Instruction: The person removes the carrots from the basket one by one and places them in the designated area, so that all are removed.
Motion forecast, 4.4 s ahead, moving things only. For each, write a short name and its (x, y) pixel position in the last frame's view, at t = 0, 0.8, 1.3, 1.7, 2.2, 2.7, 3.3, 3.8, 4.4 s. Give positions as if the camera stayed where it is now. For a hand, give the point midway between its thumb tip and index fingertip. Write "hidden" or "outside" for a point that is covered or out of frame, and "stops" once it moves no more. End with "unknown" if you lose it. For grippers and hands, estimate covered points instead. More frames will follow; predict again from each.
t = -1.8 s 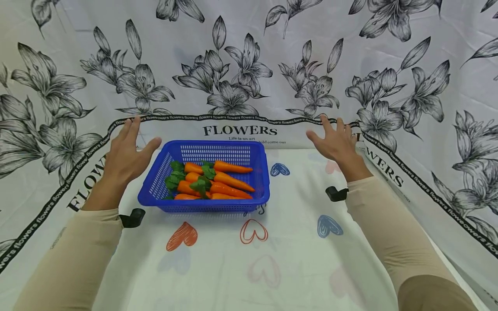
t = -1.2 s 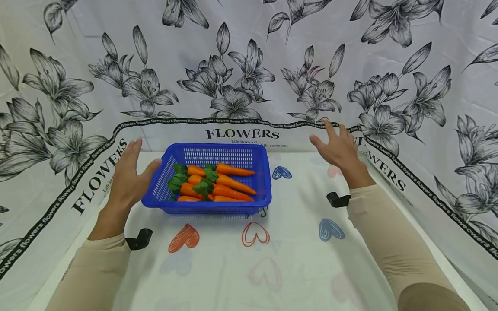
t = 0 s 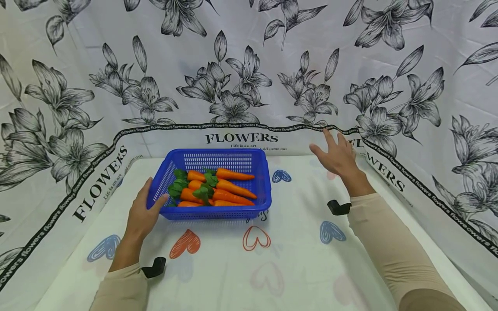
right hand: (315, 136) (313, 140) (307, 135) (296, 124) (274, 116) (255, 118) (239, 123) (232, 134) (225, 148)

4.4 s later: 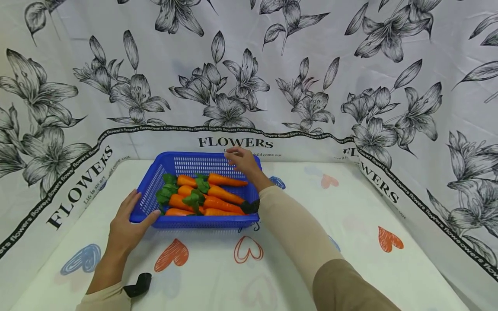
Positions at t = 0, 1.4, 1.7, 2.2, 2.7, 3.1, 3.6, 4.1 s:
orange carrot with green leaves: (223, 181) (220, 181) (222, 185) (223, 189) (221, 185) (220, 182) (218, 173) (221, 163)
right hand: (220, 153) (213, 180) (214, 183) (215, 189) (213, 184) (211, 180) (210, 168) (213, 158)

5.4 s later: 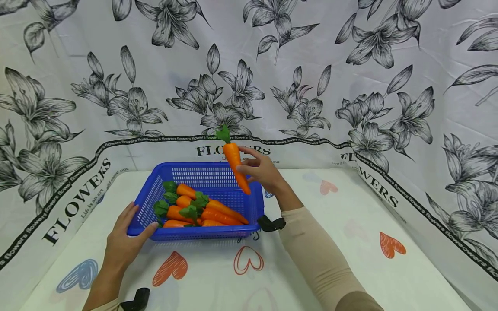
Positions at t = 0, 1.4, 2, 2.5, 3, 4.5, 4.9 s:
orange carrot with green leaves: (236, 164) (257, 168) (263, 168) (266, 169) (267, 171) (269, 177) (270, 177)
right hand: (231, 157) (254, 161) (260, 162) (263, 163) (263, 166) (266, 172) (267, 174)

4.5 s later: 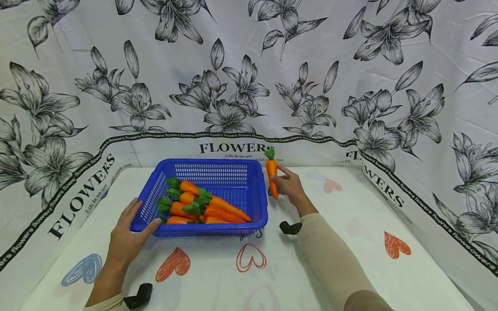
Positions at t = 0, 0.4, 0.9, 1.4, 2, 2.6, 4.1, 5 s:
right hand: (270, 170) (271, 172) (272, 176) (273, 179) (274, 181) (273, 182) (281, 172) (284, 149)

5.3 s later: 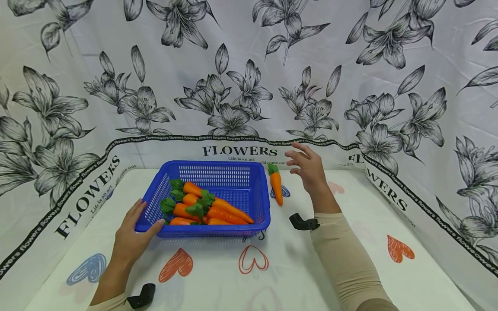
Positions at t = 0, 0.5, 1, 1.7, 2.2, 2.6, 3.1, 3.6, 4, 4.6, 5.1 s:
right hand: (285, 146) (282, 138) (273, 135) (251, 131) (238, 135) (229, 142) (220, 154) (215, 169) (211, 180) (210, 199) (212, 201)

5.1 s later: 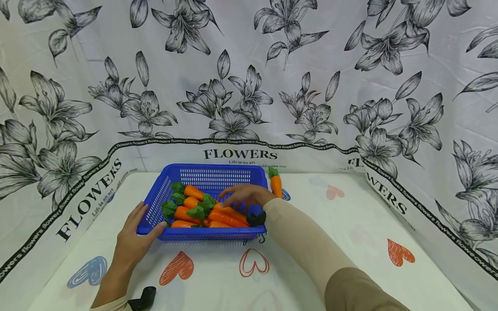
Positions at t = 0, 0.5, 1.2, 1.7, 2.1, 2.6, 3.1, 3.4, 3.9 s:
orange carrot with green leaves: (229, 211) (230, 211) (231, 211) (229, 207) (226, 206) (224, 200) (222, 193) (223, 189) (228, 181)
right hand: (213, 204) (215, 207) (217, 208) (215, 202) (212, 200) (211, 191) (209, 183) (211, 179) (218, 168)

